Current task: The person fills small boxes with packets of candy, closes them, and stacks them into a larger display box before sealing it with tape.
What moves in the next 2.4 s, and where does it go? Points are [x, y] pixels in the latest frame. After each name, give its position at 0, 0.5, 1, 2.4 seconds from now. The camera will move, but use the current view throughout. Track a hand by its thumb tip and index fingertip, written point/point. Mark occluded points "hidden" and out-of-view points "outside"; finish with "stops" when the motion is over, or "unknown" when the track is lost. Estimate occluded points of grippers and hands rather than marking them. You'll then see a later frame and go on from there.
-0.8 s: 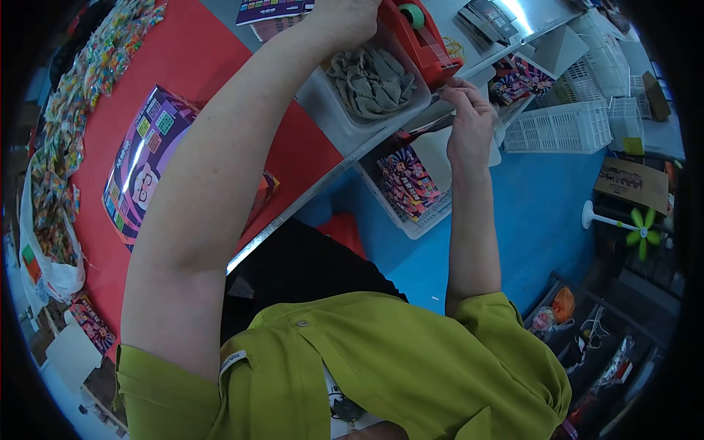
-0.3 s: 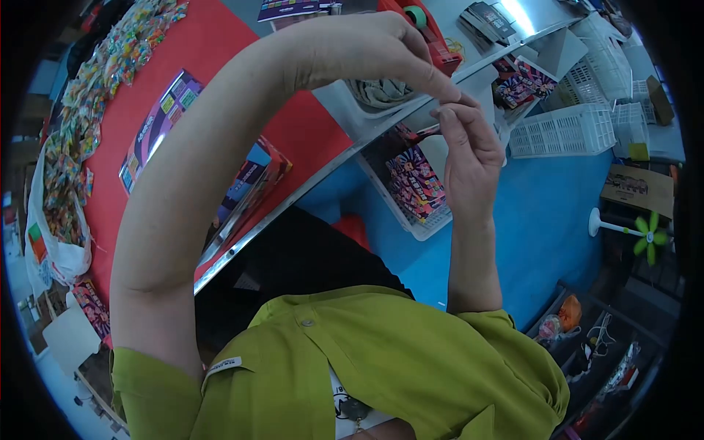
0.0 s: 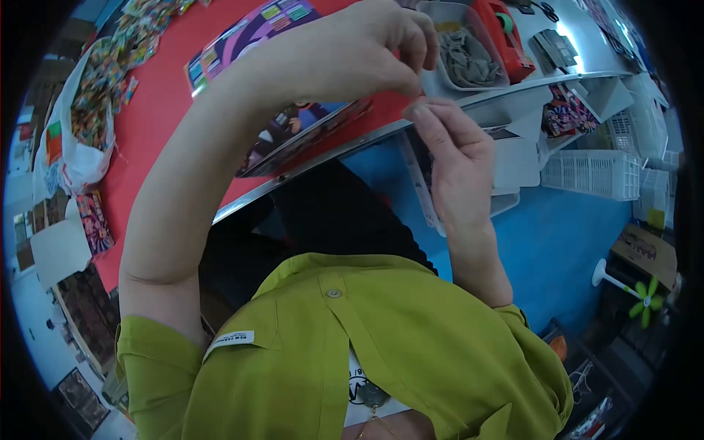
purple printed candy display box: [280, 82] [280, 82] [280, 82] [99, 236]
strip of clear tape: [419, 98] [303, 130] [302, 127] hidden
left hand: [403, 90]/[405, 89] [299, 119]/[277, 125] [305, 84]/[285, 74] [120, 319]/[95, 270]
right hand: [419, 119]/[408, 109] [310, 138]/[305, 135] [306, 130]/[311, 137] [126, 207]/[109, 177]

